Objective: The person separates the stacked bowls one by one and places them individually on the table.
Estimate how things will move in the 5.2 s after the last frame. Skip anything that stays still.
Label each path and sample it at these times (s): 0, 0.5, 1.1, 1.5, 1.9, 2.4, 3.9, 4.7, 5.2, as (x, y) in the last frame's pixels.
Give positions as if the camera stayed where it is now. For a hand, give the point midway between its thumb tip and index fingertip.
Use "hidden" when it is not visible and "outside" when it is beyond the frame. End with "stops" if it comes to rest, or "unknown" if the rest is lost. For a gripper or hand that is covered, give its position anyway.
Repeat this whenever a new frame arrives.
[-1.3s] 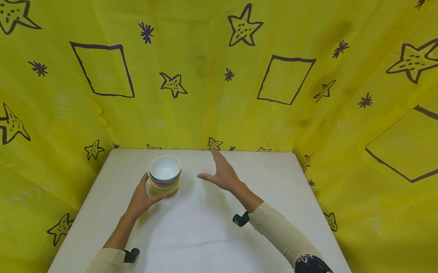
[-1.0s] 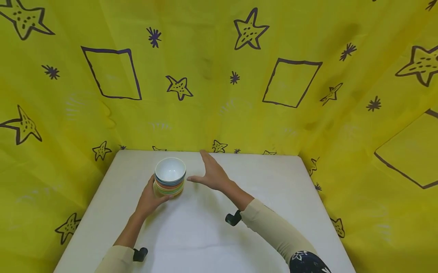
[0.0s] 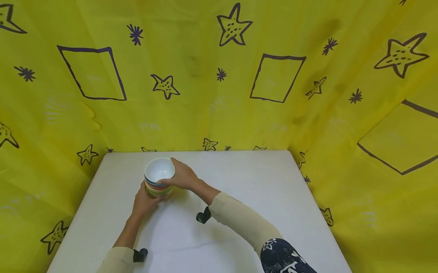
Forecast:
small white bowl: (159, 170) (159, 170) (159, 168) (166, 155) (183, 154) (193, 171) (195, 178) (201, 177) (201, 177)
blue bowl: (155, 184) (155, 184) (155, 184) (155, 184) (155, 184) (155, 184) (155, 184) (155, 184) (164, 172)
right hand: (163, 173) (163, 175) (163, 172) (170, 160) (185, 157) (196, 173) (201, 179) (177, 161) (170, 165)

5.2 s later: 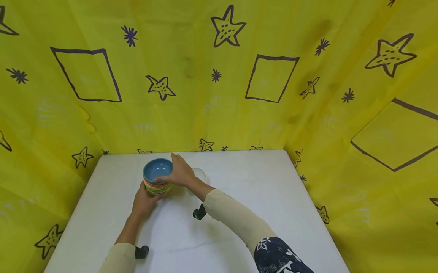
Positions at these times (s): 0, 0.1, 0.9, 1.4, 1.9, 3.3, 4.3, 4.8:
blue bowl: (158, 171) (158, 170) (157, 170) (161, 165) (170, 159) (217, 169) (219, 175) (219, 176)
right hand: (166, 166) (166, 167) (164, 172) (166, 168) (174, 161) (224, 171) (228, 176) (220, 156)

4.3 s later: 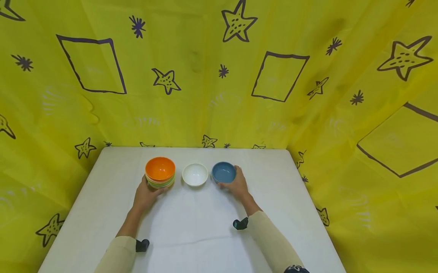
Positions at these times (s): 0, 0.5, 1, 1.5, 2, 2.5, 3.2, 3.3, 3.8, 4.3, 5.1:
orange bowl: (160, 169) (160, 169) (160, 169) (160, 169) (160, 169) (161, 169) (161, 168) (162, 167) (172, 159) (203, 154) (243, 166)
right hand: (230, 174) (224, 154) (201, 145) (178, 153) (167, 165) (165, 173) (166, 171) (166, 170) (176, 161) (208, 155) (247, 169)

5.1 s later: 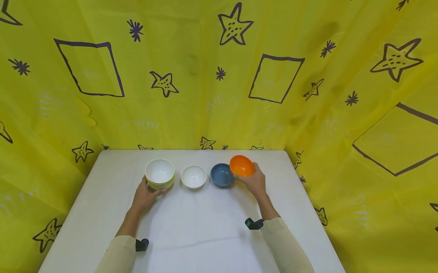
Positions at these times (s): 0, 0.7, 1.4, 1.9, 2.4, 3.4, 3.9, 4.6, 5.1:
orange bowl: (242, 167) (250, 177) stops
right hand: (245, 170) (256, 181) (260, 179) (254, 170) (224, 161) (185, 156) (172, 160) (165, 170) (164, 174)

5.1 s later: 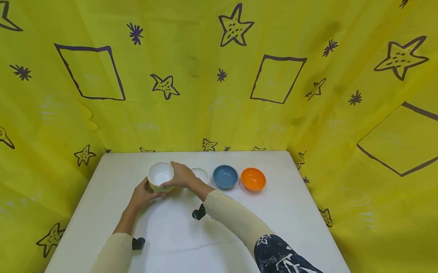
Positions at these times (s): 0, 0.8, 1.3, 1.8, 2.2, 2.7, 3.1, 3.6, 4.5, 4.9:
larger white bowl: (161, 174) (161, 174) (159, 180) (160, 196) (160, 205) (160, 212) (159, 216) stops
right hand: (166, 177) (167, 176) (166, 181) (167, 199) (166, 206) (165, 212) (166, 217) (164, 218) (170, 186) (169, 174)

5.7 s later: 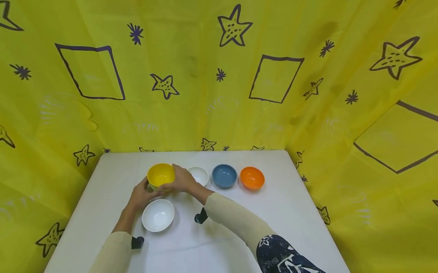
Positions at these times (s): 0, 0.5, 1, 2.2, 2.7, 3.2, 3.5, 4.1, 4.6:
yellow bowl: (161, 175) (161, 175) (161, 174) (185, 195) (192, 211) stops
right hand: (166, 178) (166, 178) (166, 177) (191, 196) (196, 212) (201, 212) (201, 212) (197, 199) (189, 178)

